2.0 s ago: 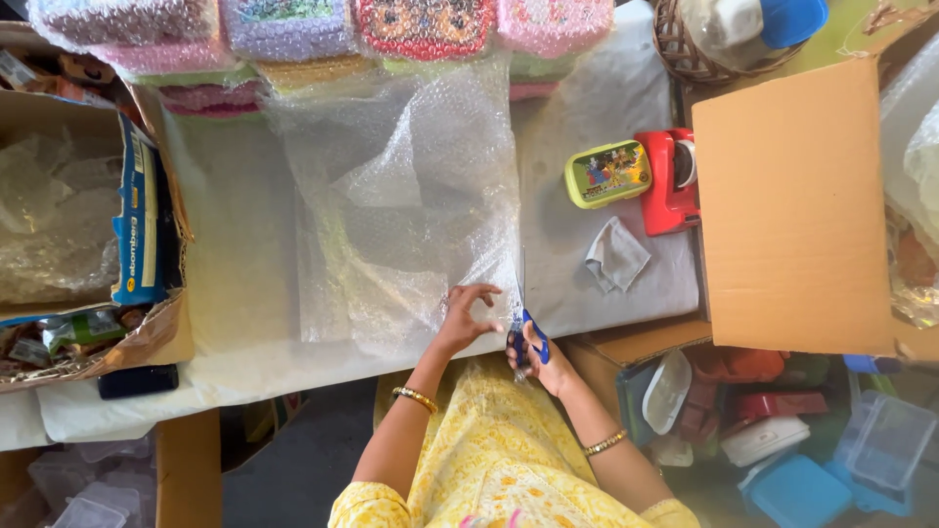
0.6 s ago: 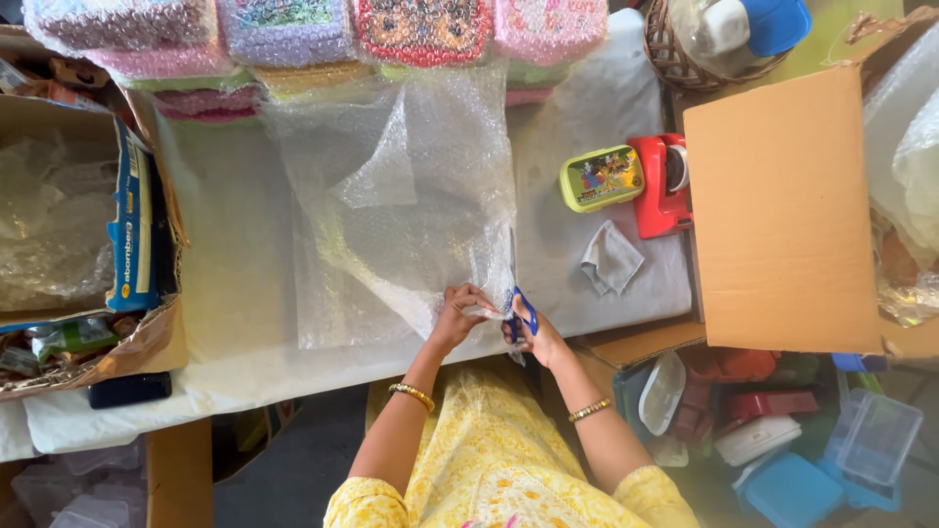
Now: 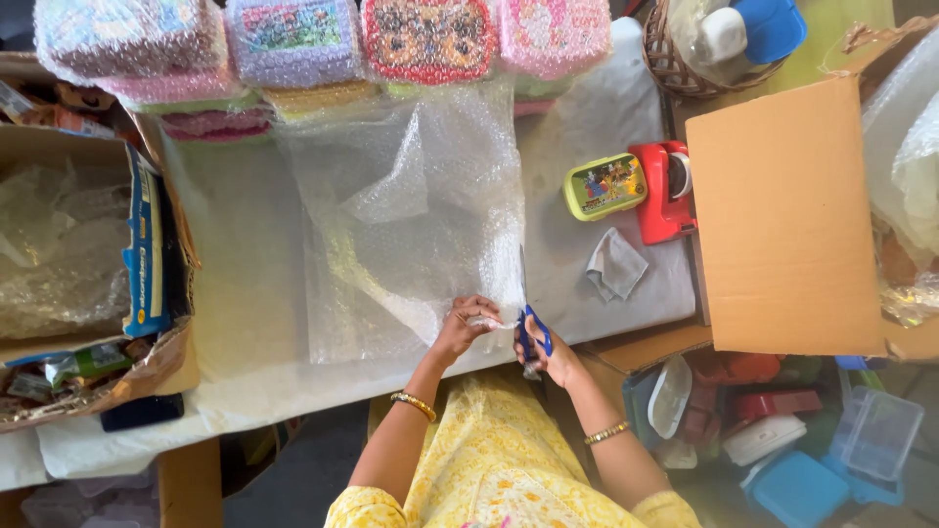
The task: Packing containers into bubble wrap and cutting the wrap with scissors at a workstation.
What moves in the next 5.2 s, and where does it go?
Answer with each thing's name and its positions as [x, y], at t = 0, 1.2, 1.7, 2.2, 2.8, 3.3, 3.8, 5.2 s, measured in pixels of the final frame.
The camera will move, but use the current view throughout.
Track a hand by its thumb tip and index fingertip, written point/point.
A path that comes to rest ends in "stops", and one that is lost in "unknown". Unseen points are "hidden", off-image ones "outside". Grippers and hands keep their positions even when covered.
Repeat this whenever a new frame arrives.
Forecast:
blue-handled scissors: [527, 318] [534, 363] [533, 356] [528, 322] [530, 328] [549, 368] [533, 350] [525, 318]
left hand: [498, 331]/[501, 323] [478, 308]/[478, 307] [493, 327]/[496, 319] [495, 345]/[503, 334] [498, 346]/[505, 335] [485, 281]/[481, 288] [504, 289]/[499, 284] [510, 318]/[512, 303]
right hand: [531, 317]/[518, 337] [545, 376]/[521, 388] [546, 367]/[517, 380] [539, 334]/[514, 345] [533, 338]/[525, 351] [565, 390]/[542, 395] [541, 357]/[523, 374] [534, 330]/[514, 344]

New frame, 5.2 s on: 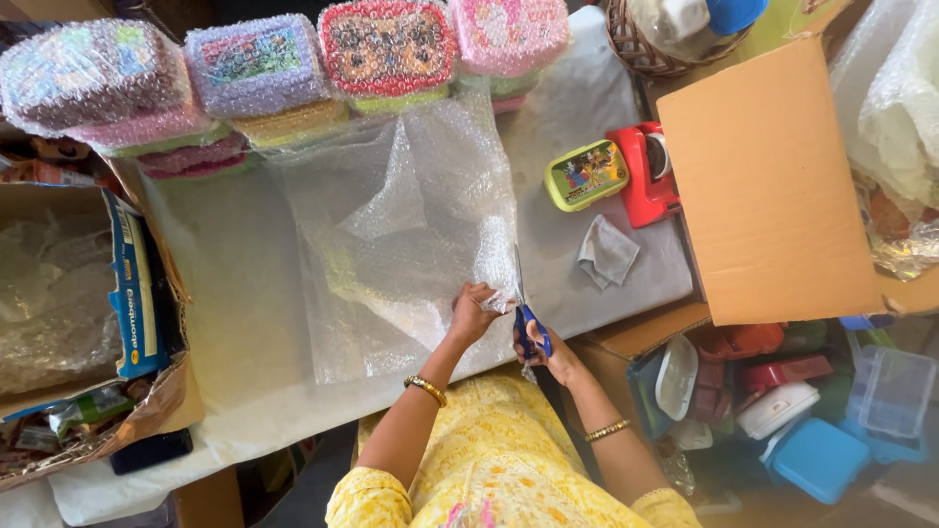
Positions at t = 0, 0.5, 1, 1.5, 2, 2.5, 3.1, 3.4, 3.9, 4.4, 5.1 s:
blue-handled scissors: [524, 312] [529, 326] [534, 339] [534, 333] [533, 321] [533, 310] [530, 280] [531, 271] [526, 252] [514, 233] [527, 258]
clear bubble wrap sheet: [411, 239] [416, 239] [418, 242] [418, 243] [420, 242] [420, 241] [426, 244] [426, 245] [422, 245] [415, 248] [427, 252]
left hand: [509, 313]/[509, 298] [507, 312]/[509, 297] [506, 301]/[502, 297] [509, 306]/[506, 302] [512, 319]/[515, 304] [516, 330]/[515, 313] [518, 333]/[517, 321] [515, 334]/[514, 320] [513, 333]/[513, 320] [511, 334]/[513, 318] [514, 286]/[503, 279]
right hand: [533, 323]/[516, 339] [531, 336]/[525, 353] [546, 352]/[526, 368] [547, 345]/[523, 362] [544, 327]/[521, 347] [532, 315]/[524, 335] [525, 292]/[526, 306] [535, 277]/[526, 298] [528, 256]/[519, 277] [516, 243]/[514, 263] [530, 263]/[519, 283]

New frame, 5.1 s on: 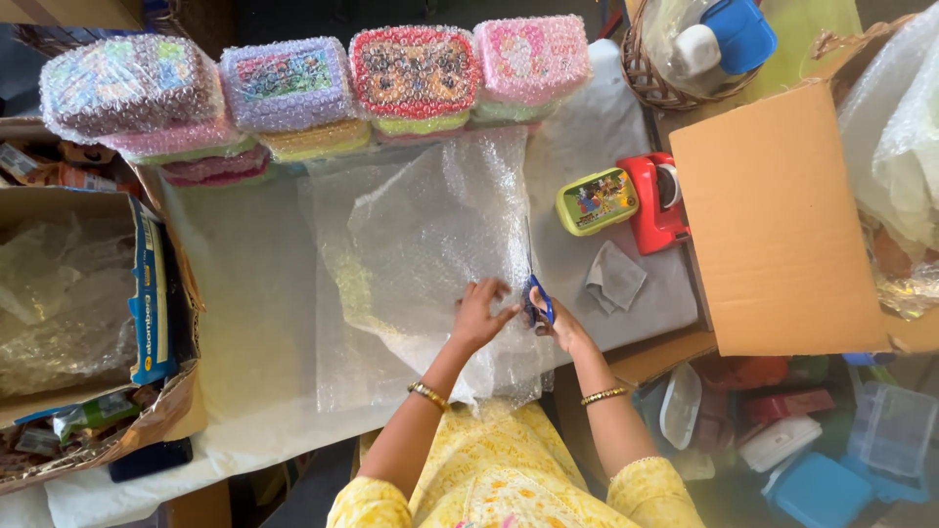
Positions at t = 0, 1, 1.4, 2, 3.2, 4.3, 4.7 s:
blue-handled scissors: [533, 283] [524, 289] [526, 287] [536, 304] [541, 305] [536, 296] [526, 283]
left hand: [519, 311]/[508, 302] [498, 297]/[495, 295] [490, 295]/[490, 288] [501, 300]/[491, 278] [493, 286]/[488, 281] stops
right hand: [535, 289]/[523, 307] [527, 299]/[517, 315] [526, 299]/[516, 312] [541, 316]/[529, 329] [548, 314]/[538, 334] [547, 308]/[535, 327] [537, 294]/[525, 311]

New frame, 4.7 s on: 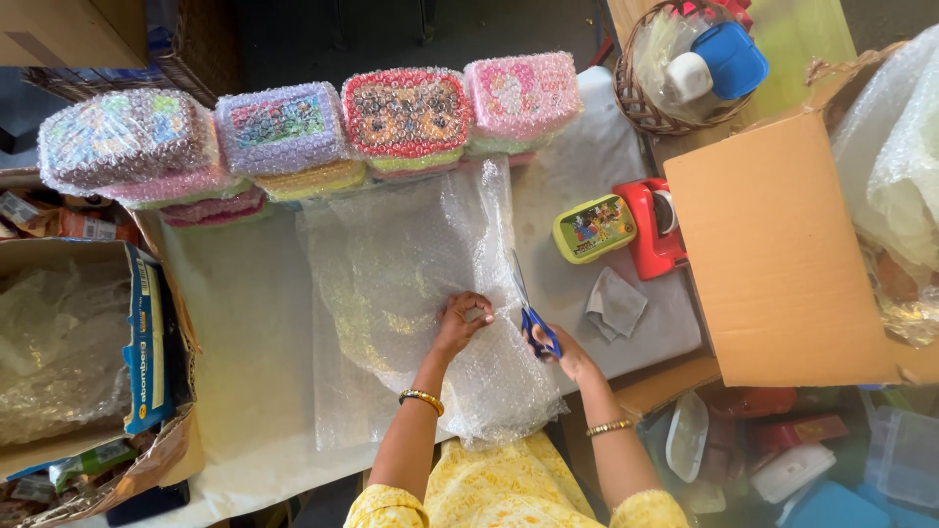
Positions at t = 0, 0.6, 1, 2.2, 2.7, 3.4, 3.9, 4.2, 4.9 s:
blue-handled scissors: [527, 312] [523, 306] [522, 295] [540, 322] [513, 299] [526, 321] [533, 329] [522, 320] [536, 333]
left hand: [495, 319]/[490, 313] [496, 319]/[491, 314] [497, 323]/[491, 316] [503, 342]/[504, 319] [462, 340]/[448, 309] [490, 286]/[485, 286] [487, 280]/[482, 278] stops
right hand: [538, 324]/[527, 341] [535, 318]/[522, 333] [519, 306]/[521, 323] [545, 334]/[540, 348] [515, 312]/[513, 327] [534, 337]/[529, 349] [542, 342]/[538, 358] [533, 336]/[527, 353] [545, 342]/[540, 362]

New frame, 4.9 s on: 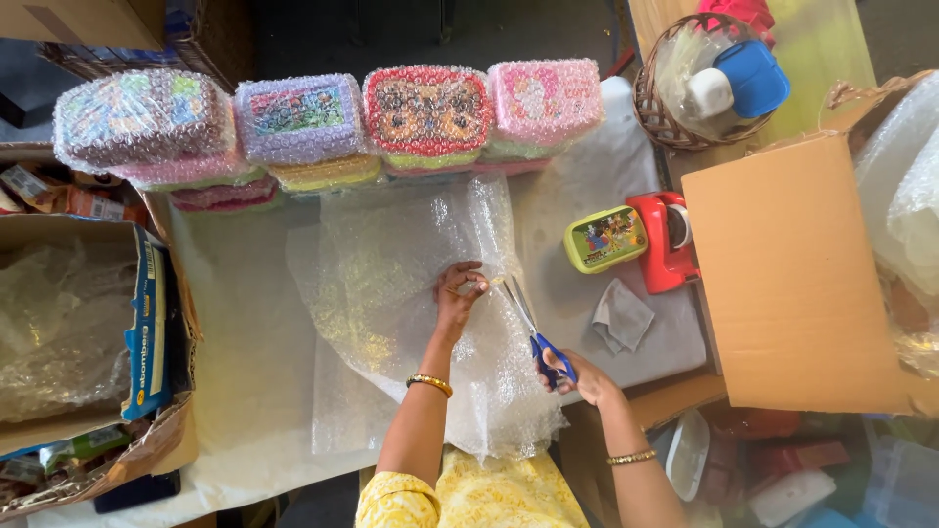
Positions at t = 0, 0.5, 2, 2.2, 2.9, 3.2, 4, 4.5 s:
blue-handled scissors: [537, 339] [526, 323] [492, 306] [616, 270] [623, 281] [474, 313] [462, 336] [459, 312]
clear bubble wrap sheet: [421, 311] [422, 310] [433, 312] [460, 306] [414, 318] stops
left hand: [491, 285]/[486, 280] [490, 286]/[486, 280] [395, 325]/[385, 311] [366, 328]/[321, 311] [272, 364]/[237, 323] [453, 344]/[453, 299] [446, 331]/[439, 323] [446, 335]/[441, 326]
right hand: [546, 349]/[539, 369] [536, 337]/[531, 354] [478, 306]/[484, 302] [597, 271]/[609, 268] [591, 282]/[600, 275] [470, 330]/[473, 341] [458, 345]/[458, 368] [454, 320]/[457, 345]

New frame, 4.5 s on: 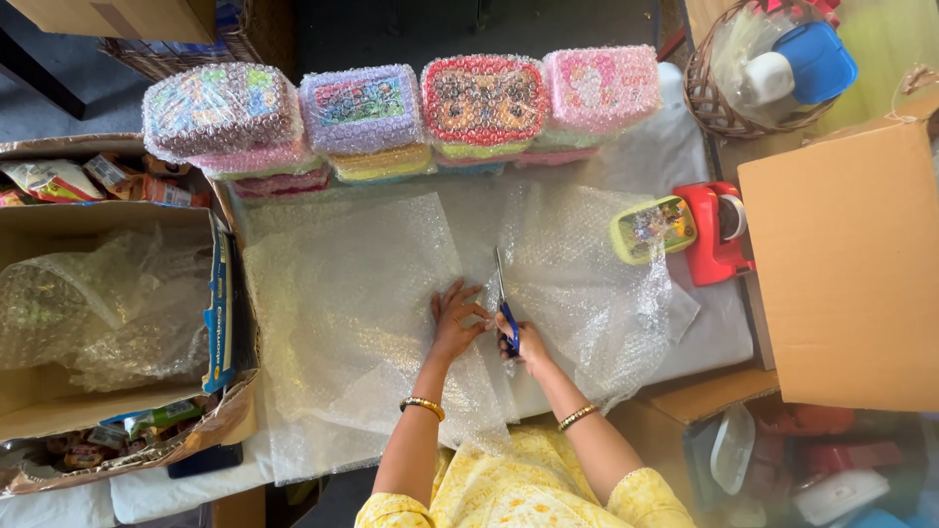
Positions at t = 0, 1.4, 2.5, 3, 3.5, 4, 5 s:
blue-handled scissors: [505, 307] [502, 267] [497, 242] [495, 226] [493, 242] [496, 231] [500, 227]
left hand: [491, 328]/[487, 320] [489, 331]/[487, 324] [499, 336]/[503, 302] [513, 343]/[518, 301] [516, 362]/[518, 321] [520, 337]/[522, 298] [522, 344]/[524, 301]
right hand: [500, 315]/[501, 339] [498, 271]/[497, 297] [492, 251]/[498, 273] [488, 231]/[495, 257] [489, 249]/[492, 271] [491, 236]/[494, 263] [494, 237]/[497, 259]

